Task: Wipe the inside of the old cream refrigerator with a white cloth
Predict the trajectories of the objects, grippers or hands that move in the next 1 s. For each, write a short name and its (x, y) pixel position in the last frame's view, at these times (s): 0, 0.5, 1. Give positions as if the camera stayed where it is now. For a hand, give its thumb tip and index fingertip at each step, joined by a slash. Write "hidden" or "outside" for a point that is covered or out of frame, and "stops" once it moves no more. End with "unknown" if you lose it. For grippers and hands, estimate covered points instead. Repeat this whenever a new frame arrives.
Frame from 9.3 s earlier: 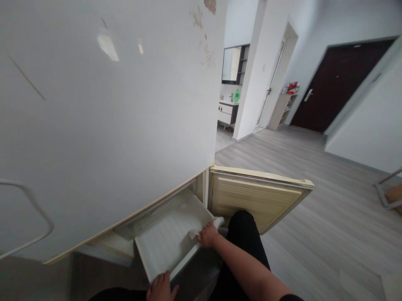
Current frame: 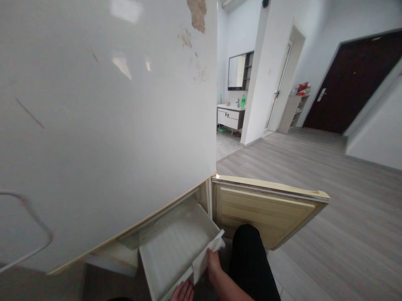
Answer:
white cloth: (205, 258) (208, 259) (215, 248)
right hand: (211, 247)/(204, 246) (214, 250)/(208, 251) (220, 239)/(215, 239)

